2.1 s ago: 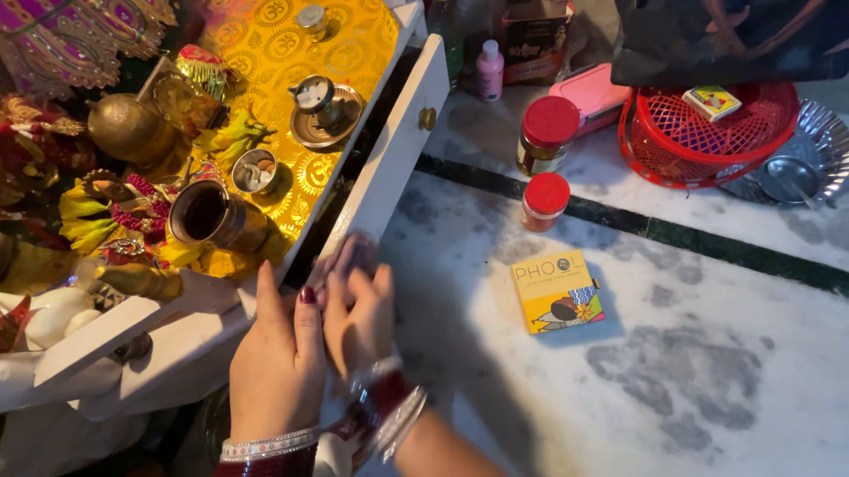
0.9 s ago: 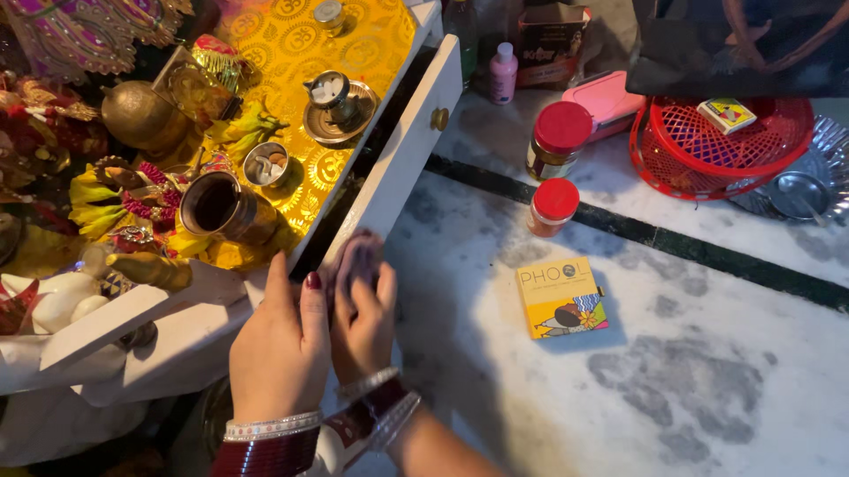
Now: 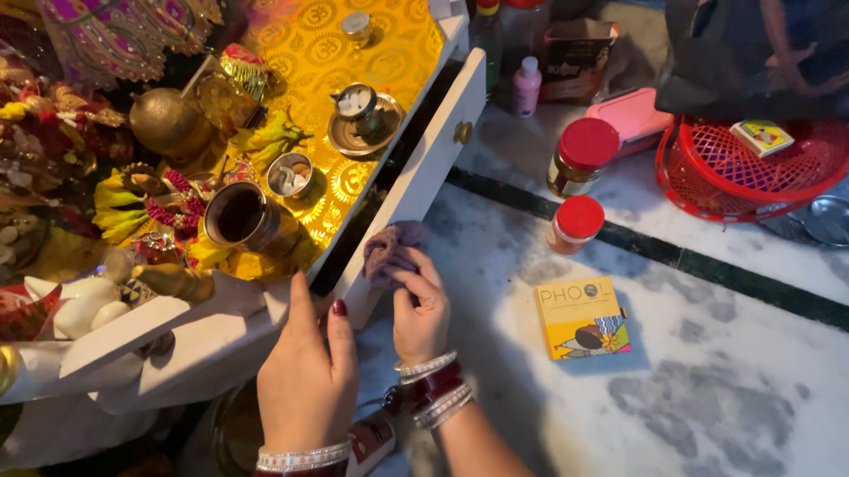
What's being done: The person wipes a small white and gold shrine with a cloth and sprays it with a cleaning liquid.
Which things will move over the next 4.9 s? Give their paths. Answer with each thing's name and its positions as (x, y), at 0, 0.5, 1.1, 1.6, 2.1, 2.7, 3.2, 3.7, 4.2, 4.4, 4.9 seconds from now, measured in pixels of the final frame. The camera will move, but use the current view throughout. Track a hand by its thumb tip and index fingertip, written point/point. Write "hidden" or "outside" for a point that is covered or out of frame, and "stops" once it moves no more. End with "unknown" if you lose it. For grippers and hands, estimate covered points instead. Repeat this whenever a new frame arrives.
mauve cleaning cloth: (390, 250) (385, 310) (387, 250) (389, 260) (382, 262) (387, 270) (383, 264) (416, 307) (448, 295) (448, 301) (425, 341)
left hand: (338, 308)/(296, 271) (350, 318)/(292, 272) (354, 320)/(301, 269) (352, 322)/(301, 271) (350, 322)/(300, 274) (356, 323)/(301, 275) (354, 325)/(299, 275) (353, 336)/(305, 290) (443, 349)/(414, 317) (427, 323)/(417, 315) (396, 283)/(386, 282)
right hand: (409, 280)/(395, 259) (405, 298)/(408, 281) (389, 248)/(400, 239) (378, 268)/(391, 249) (386, 256)/(396, 244) (401, 244)/(394, 244) (380, 258)/(389, 251) (447, 279)/(422, 278) (488, 270)/(453, 262) (479, 270)/(456, 270) (451, 293)/(427, 267)

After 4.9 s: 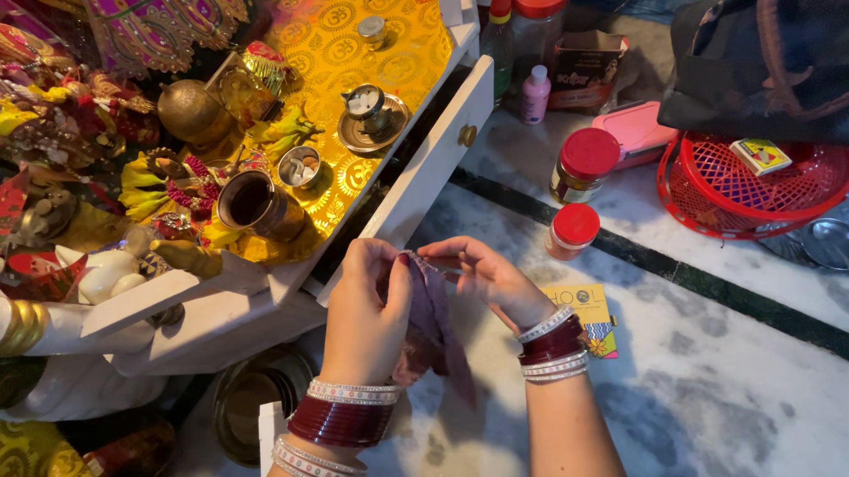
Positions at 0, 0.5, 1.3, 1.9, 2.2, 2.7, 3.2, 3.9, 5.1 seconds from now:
mauve cleaning cloth: (427, 318) (465, 277) (434, 252) (399, 256) (370, 282) (371, 292) (373, 320) (416, 212) (407, 217)
left hand: (403, 260)/(393, 259) (429, 279)/(422, 251) (340, 272)/(344, 258) (342, 275)/(344, 262) (342, 276)/(343, 263) (342, 276)/(344, 264) (338, 279)/(342, 270) (336, 285)/(344, 272) (337, 289)/(343, 275)
right hand: (455, 275)/(433, 250) (485, 237)/(451, 242) (427, 258)/(442, 250) (390, 268)/(405, 249) (369, 314)/(368, 271) (368, 323)/(366, 280) (385, 325)/(390, 295) (429, 216)/(423, 192) (420, 223)/(420, 217)

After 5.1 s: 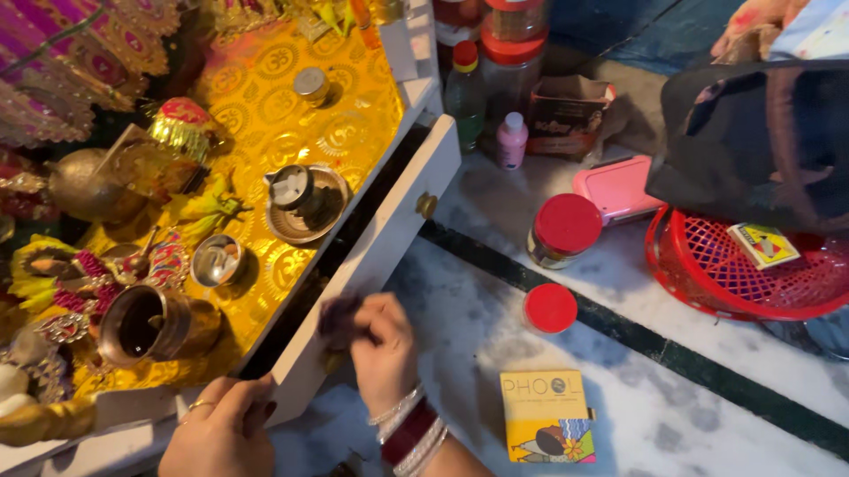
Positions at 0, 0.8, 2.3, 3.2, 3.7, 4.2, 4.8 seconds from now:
mauve cleaning cloth: (341, 321) (409, 261) (410, 277) (403, 275) (416, 214) (404, 266) (446, 208)
left hand: (263, 402)/(269, 386) (268, 396)/(270, 379) (267, 390)/(274, 374) (265, 397)/(272, 383) (345, 361)/(343, 290) (366, 326)/(344, 260) (344, 340)/(339, 253)
right hand: (357, 326)/(354, 321) (363, 284)/(404, 226) (367, 292)/(385, 249) (364, 298)/(389, 253) (378, 222)/(425, 173) (378, 271)/(359, 244) (424, 229)/(415, 203)

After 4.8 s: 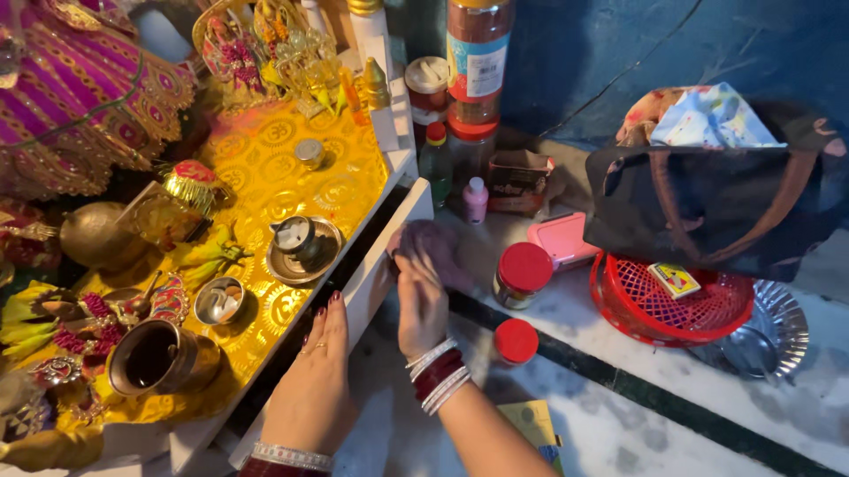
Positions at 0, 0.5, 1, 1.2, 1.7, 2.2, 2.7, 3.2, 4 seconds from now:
mauve cleaning cloth: (430, 252) (412, 272) (369, 415) (349, 474) (349, 474) (448, 387) (482, 385) (478, 377) (423, 234)
white spray bottle with red label: hidden hidden outside outside outside (398, 422) (422, 363) (426, 373) (416, 420)
left hand: (335, 374)/(333, 290) (340, 372)/(334, 282) outside/(193, 448) outside outside (411, 371)/(401, 363) (435, 279)/(422, 276) (433, 284)/(417, 282) (438, 411)/(390, 364)
right hand: (411, 270)/(402, 248) (414, 260)/(420, 230) (381, 381)/(365, 377) (362, 417)/(338, 424) (364, 417)/(342, 423) (471, 349)/(456, 344) (506, 350)/(489, 343) (492, 354)/(482, 334) (435, 244)/(429, 229)

